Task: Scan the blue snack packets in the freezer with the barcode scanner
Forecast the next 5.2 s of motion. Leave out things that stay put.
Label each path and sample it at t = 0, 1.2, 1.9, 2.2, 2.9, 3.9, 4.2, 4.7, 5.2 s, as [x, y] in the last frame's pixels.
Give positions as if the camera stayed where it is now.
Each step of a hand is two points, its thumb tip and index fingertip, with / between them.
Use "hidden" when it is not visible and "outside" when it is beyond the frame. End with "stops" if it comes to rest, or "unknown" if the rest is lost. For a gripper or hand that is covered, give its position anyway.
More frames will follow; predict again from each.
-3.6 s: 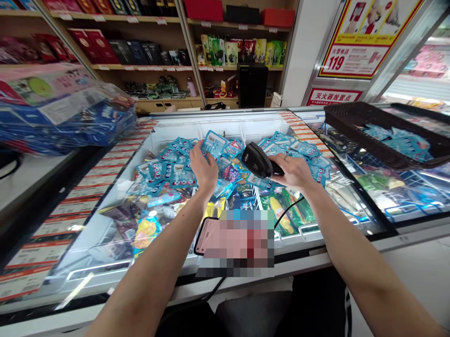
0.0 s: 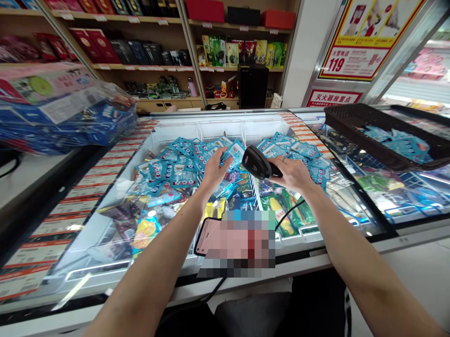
black barcode scanner: [259, 164] [276, 157] [290, 148] [294, 146] [294, 151] [296, 156] [295, 159] [285, 164] [278, 172]
blue snack packet: [234, 154] [210, 161] hidden hidden hidden hidden hidden hidden hidden
blue snack packet: hidden hidden hidden hidden hidden [268, 147] [261, 150] [251, 152] [252, 159]
left hand: [232, 158]/[230, 149] [223, 176]/[228, 170] [223, 173]/[228, 162] [232, 169]/[237, 161] [235, 169]/[240, 161] [274, 154]/[263, 147] [264, 157]/[254, 143] [245, 150]/[244, 149] [249, 165]/[245, 151]
right hand: [269, 175]/[268, 162] [284, 171]/[283, 154] [295, 162]/[299, 149] [297, 161]/[302, 148] [300, 165]/[303, 152] [302, 169]/[303, 157] [301, 172]/[301, 160] [295, 178]/[294, 160] [288, 187]/[288, 168]

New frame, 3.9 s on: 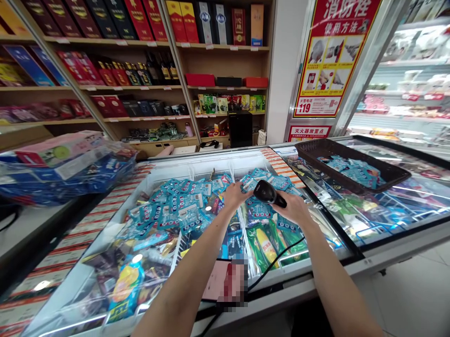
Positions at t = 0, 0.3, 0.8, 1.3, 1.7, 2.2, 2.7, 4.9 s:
black barcode scanner: [268, 193] [268, 195] [258, 201] [253, 208] [251, 211] [248, 211] [245, 211] hidden
blue snack packet: [247, 185] [242, 188] [231, 192] [232, 198] [229, 198] [224, 198] [222, 197] hidden
left hand: [252, 191]/[244, 185] [245, 194]/[237, 182] [226, 191]/[226, 189] [229, 204]/[226, 192] [226, 202]/[223, 193] [219, 200]/[220, 193] [217, 201]/[218, 192] [262, 183]/[260, 175]
right hand: [274, 204]/[274, 193] [274, 206]/[273, 195] [268, 212]/[265, 197] [263, 222]/[261, 204] [261, 223]/[259, 208] [257, 223]/[257, 209] [255, 222]/[253, 209] unknown

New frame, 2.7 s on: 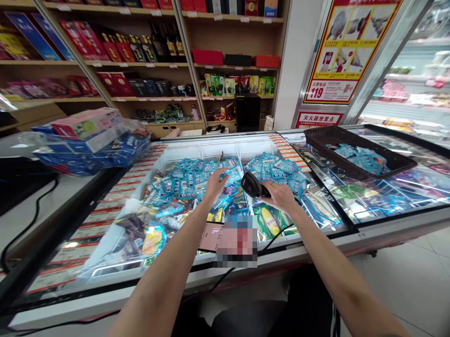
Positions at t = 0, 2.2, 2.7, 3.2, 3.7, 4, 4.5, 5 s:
black barcode scanner: [254, 186] hidden hidden [256, 166] [254, 166] [253, 171] [246, 174] [245, 177]
pile of blue snack packets: [276, 171] [271, 175] [256, 183] [243, 184] [239, 192] stops
left hand: [229, 176]/[229, 169] [269, 164]/[268, 157] [253, 169]/[253, 164] [234, 169]/[237, 164] [226, 183]/[227, 176] [224, 182]/[226, 177] [232, 192]/[225, 181] [230, 196]/[223, 178]

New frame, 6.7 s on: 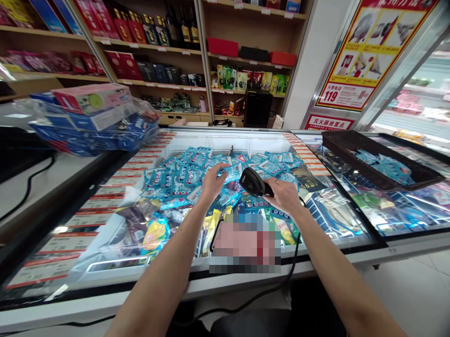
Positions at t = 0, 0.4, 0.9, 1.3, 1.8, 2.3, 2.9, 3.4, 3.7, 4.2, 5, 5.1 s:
black barcode scanner: [255, 183] [263, 178] [270, 174] [271, 173] [269, 174] [270, 174] [265, 179] [265, 180] [264, 179] [264, 179] [266, 178] [267, 178]
blue snack packet: [233, 173] [219, 167] [216, 166] [220, 165] [220, 165] hidden hidden hidden hidden hidden hidden hidden
blue snack packet: hidden hidden hidden hidden [249, 177] [241, 171] [240, 169] [240, 170] [240, 169] [239, 169] [213, 166] [210, 167]
left hand: [227, 173]/[229, 166] [225, 176]/[226, 165] [222, 177]/[226, 171] [226, 174]/[227, 172] [253, 181]/[247, 182] [230, 168]/[229, 168] [229, 169]/[229, 166] [230, 169]/[229, 167] [230, 169]/[229, 167] [229, 169]/[229, 167] [209, 165]/[207, 161] [205, 166]/[203, 161]
right hand: [267, 193]/[264, 183] [271, 188]/[271, 178] [277, 185]/[278, 176] [278, 184]/[279, 175] [277, 185]/[278, 176] [277, 185]/[278, 176] [274, 190]/[272, 179] stops

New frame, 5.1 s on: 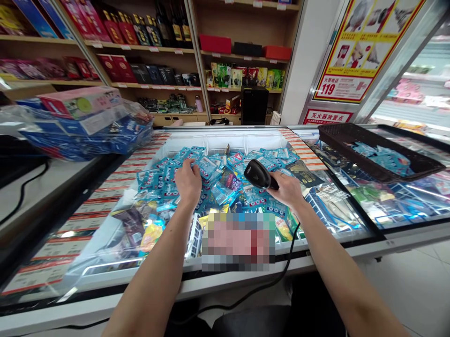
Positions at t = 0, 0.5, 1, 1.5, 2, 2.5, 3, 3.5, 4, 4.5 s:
blue snack packet: hidden hidden [241, 184] [235, 180] [226, 166] [226, 165] [228, 167] stops
left hand: [197, 166]/[194, 161] [219, 178]/[226, 174] [249, 192]/[243, 183] [239, 188]/[233, 171] [224, 173]/[221, 164] [225, 172]/[219, 163] [224, 171]/[221, 163] stops

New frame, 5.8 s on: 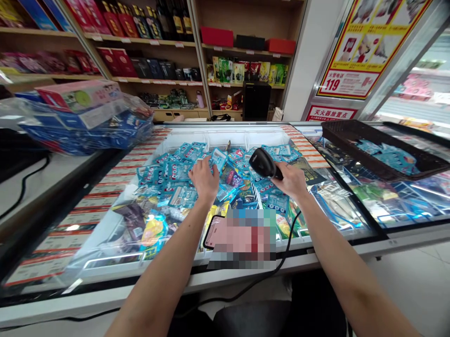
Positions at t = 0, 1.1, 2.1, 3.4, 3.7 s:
blue snack packet: hidden hidden [247, 178] [235, 162] [235, 162]
left hand: [216, 166]/[211, 157] [223, 170]/[227, 169] [251, 189]/[254, 176] [228, 167]/[224, 157] [228, 166]/[224, 157]

